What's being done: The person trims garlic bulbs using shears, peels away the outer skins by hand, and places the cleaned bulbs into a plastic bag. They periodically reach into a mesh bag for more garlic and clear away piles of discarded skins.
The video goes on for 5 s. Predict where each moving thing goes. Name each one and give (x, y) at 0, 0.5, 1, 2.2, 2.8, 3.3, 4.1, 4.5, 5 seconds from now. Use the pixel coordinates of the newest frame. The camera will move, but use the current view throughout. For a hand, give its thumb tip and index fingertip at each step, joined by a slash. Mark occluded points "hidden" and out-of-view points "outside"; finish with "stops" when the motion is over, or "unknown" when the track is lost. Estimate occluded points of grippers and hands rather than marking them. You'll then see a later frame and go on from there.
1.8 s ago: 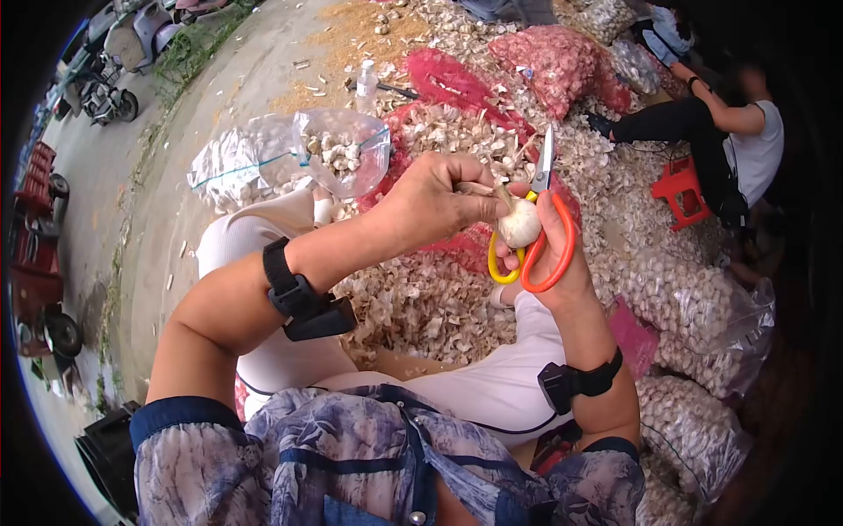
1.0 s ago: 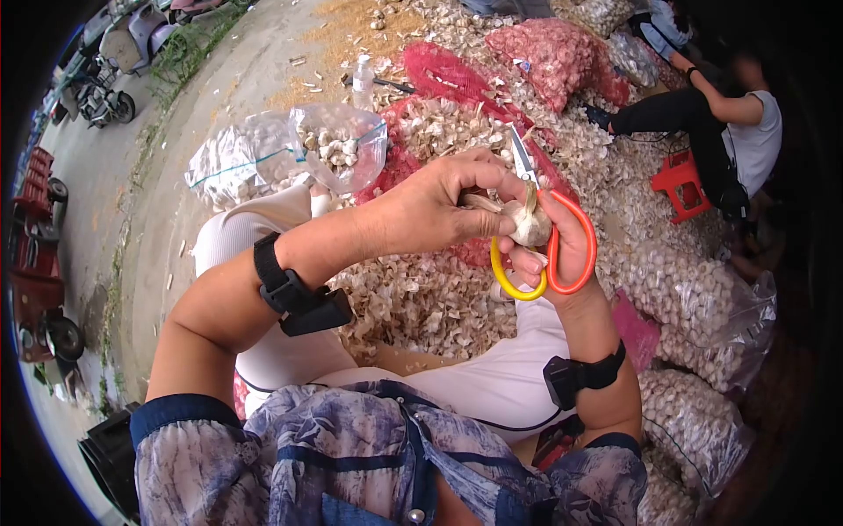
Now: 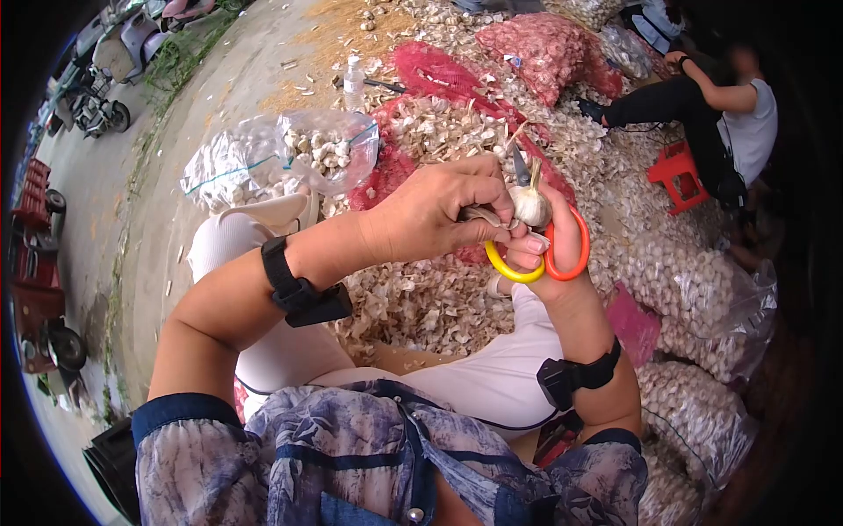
white garlic bulb: (531, 206) (520, 208) (521, 195) (504, 200) (507, 203) (517, 194) (506, 209) (492, 194) (492, 193)
left hand: (506, 239)/(498, 219) (490, 226)/(484, 209) (460, 280)/(461, 261) (485, 230)/(481, 191) (487, 214)/(491, 185) (490, 259)/(485, 241) (503, 215)/(512, 193) (484, 184)/(493, 171) (493, 203)/(493, 173)
right hand: (542, 181)/(516, 202) (545, 185)/(514, 184) (546, 186)/(512, 184) (529, 196)/(522, 196) (517, 201)/(525, 188) (537, 192)/(547, 186) (509, 222)/(520, 188) (517, 211)/(523, 181) (522, 215)/(526, 186)

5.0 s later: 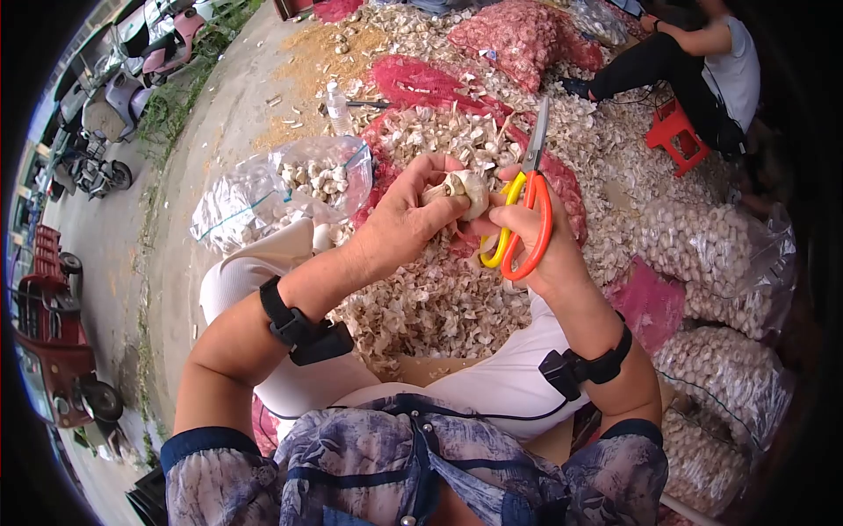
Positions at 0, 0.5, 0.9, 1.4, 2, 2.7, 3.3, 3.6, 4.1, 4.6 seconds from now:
shears with orange and yellow handles: (526, 197) (525, 200) (521, 202) (526, 200) (528, 213) (542, 208) (529, 215) (529, 212) (528, 214) (505, 222)
white garlic bulb: (468, 195) (474, 198) (472, 200) (478, 209) (476, 213) (483, 218) (477, 217) (472, 211) (474, 213) (437, 174)
left hand: (469, 205)/(466, 175) (471, 198)/(465, 182) (475, 206)/(474, 182) (469, 200)/(483, 181) (469, 221)/(480, 183) (478, 223)/(488, 191) (475, 220)/(485, 192) (466, 212)/(479, 183) (465, 209)/(479, 189) (449, 196)/(446, 170)
right hand: (500, 211)/(503, 180) (503, 213)/(506, 178) (500, 214)/(502, 182) (502, 227)/(503, 186) (503, 217)/(506, 197) (519, 209)/(520, 181) (506, 229)/(505, 194) (506, 223)/(508, 192) (502, 228)/(507, 196) (479, 240)/(493, 205)

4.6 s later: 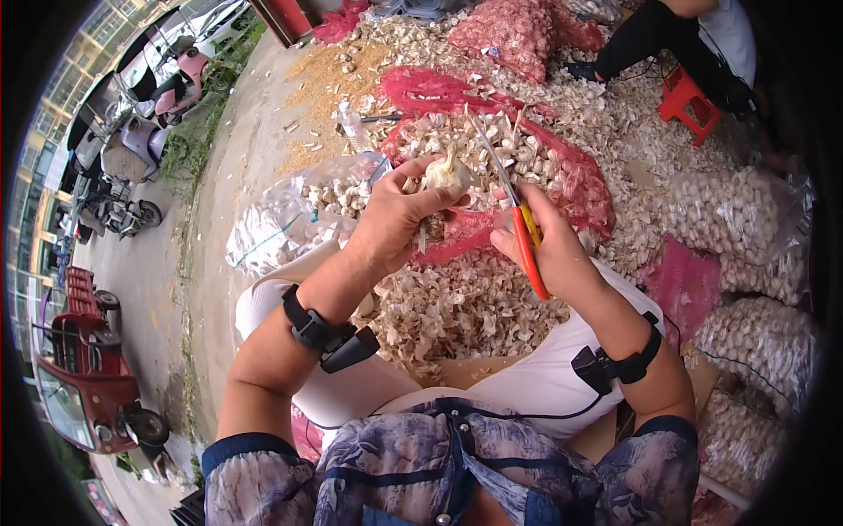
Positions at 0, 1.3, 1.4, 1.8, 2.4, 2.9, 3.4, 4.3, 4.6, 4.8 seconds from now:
shears with orange and yellow handles: (519, 214) (500, 246) (503, 238) (493, 229) (506, 219) (525, 215) (525, 204) stops
white garlic bulb: (447, 178) (360, 187) hidden hidden hidden hidden hidden hidden hidden hidden
garlic bulb with dry stem: hidden (368, 221) (380, 224) (466, 238) (481, 224) (508, 208) (483, 205) (476, 208) (483, 205) (487, 207)
left hand: (460, 197)/(456, 172) (361, 185)/(367, 200) (377, 196)/(375, 210) (475, 221)/(486, 214) (468, 217)/(463, 215) (457, 192)/(460, 198) (464, 205)/(470, 189) (477, 226)/(475, 193) (466, 210)/(477, 180) (465, 217)/(479, 186)
right hand: (496, 235)/(506, 199) (478, 261)/(491, 245) (481, 252)/(491, 240) (469, 229)/(473, 223) (487, 218)/(489, 202) (524, 193)/(495, 203) (514, 204)/(502, 184) (503, 203)/(496, 182) (510, 202)/(497, 180) (517, 198)/(500, 186)

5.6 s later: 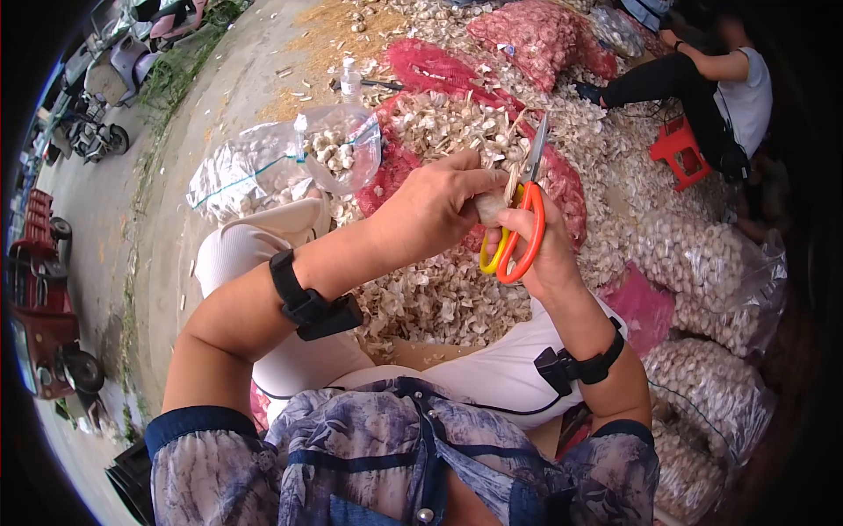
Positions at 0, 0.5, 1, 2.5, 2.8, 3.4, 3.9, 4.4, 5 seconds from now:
shears with orange and yellow handles: (524, 210) (517, 203) (515, 207) (530, 201) (531, 206) (529, 200) (529, 201) (526, 193) (527, 192)
garlic bulb with dry stem: (493, 208) (489, 210) (482, 221) (502, 203) (504, 197) (499, 200) (505, 203) (489, 188) (500, 195)
left hand: (475, 209)/(505, 182) (483, 209)/(473, 191) (468, 210)/(468, 205) (477, 222)/(479, 217) (471, 259)/(476, 253) (493, 218)/(481, 232) (496, 235)/(489, 218) (488, 195)/(484, 172) (495, 196)/(494, 177)
right hand: (507, 214)/(502, 194) (492, 224)/(503, 188) (493, 231)/(496, 194) (522, 195)/(513, 179) (523, 193)/(507, 188) (519, 193)/(512, 175) (528, 189)/(502, 188) (506, 187)/(513, 171) (503, 199)/(513, 165)

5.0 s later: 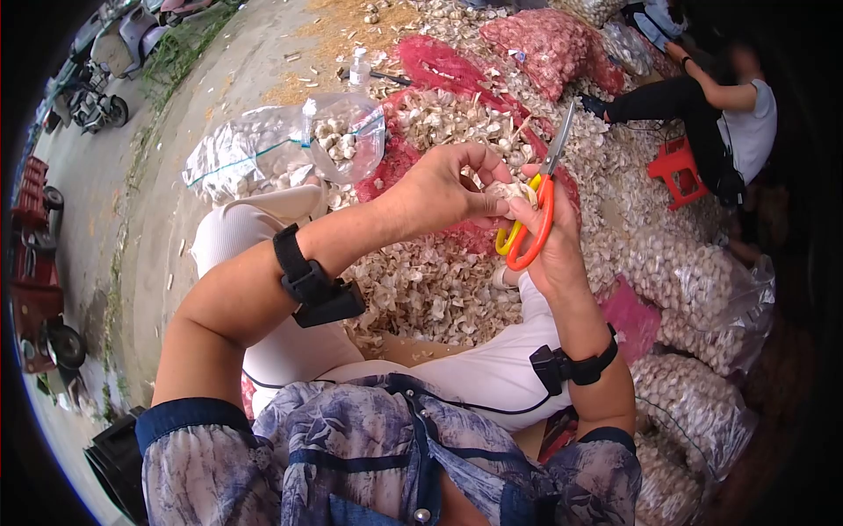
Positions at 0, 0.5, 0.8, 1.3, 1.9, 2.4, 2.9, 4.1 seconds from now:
shears with orange and yellow handles: (537, 197) (541, 197) (530, 203) (538, 201) (514, 212) (506, 217) (503, 217) (550, 215)
garlic bulb with dry stem: (511, 197) (507, 198) (507, 207) (510, 198) (464, 138) (464, 148) (459, 175) hidden
left hand: (507, 199)/(507, 180) (479, 165)/(470, 169) (499, 196)/(491, 183) (498, 182)/(490, 176) (451, 129)/(459, 129) (471, 145)/(464, 129) (474, 175)/(470, 173) (472, 241)/(470, 238)
right hand: (515, 202)/(526, 170) (518, 203)/(530, 166) (502, 215)/(515, 176) (515, 205)/(530, 168) (479, 234)/(508, 195) (469, 239)/(505, 199) (476, 226)/(491, 210) (545, 197)/(530, 191)

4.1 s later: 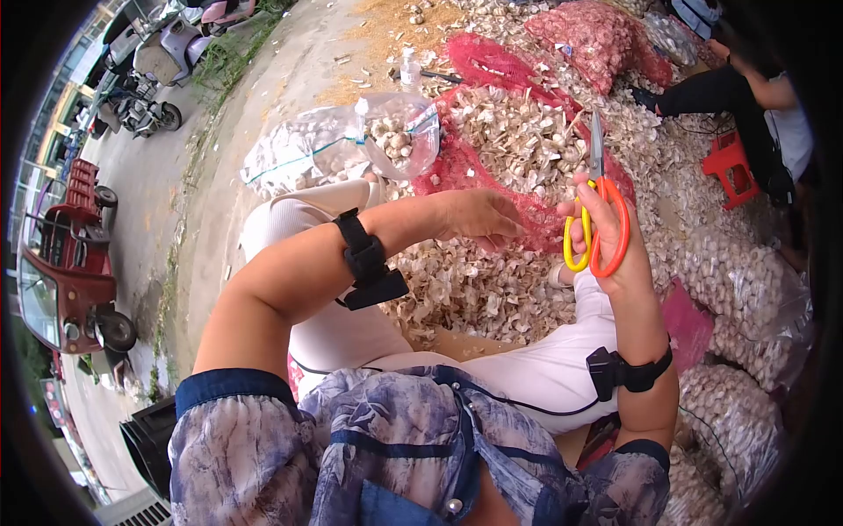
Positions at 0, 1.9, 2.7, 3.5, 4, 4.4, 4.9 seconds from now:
shears with orange and yellow handles: (595, 204) (553, 54) (530, 62) (578, 78) (614, 92) (730, 191) (629, 201)
brown cardboard sheet: (464, 347) (464, 347) (464, 347) (464, 347) (464, 347) (464, 347) (496, 360)
left hand: (521, 233)/(520, 231) (297, 337)/(292, 337) (298, 346)/(270, 359) (328, 277)/(308, 293) (294, 277)/(289, 282) (163, 158)/(183, 144) (478, 349)/(463, 334)
right hand: (589, 185)/(576, 180) (542, 45)/(533, 47) (519, 56)/(514, 59) (569, 69)/(565, 68) (594, 78)/(578, 71) (729, 163)/(693, 123) (619, 188)/(600, 180)

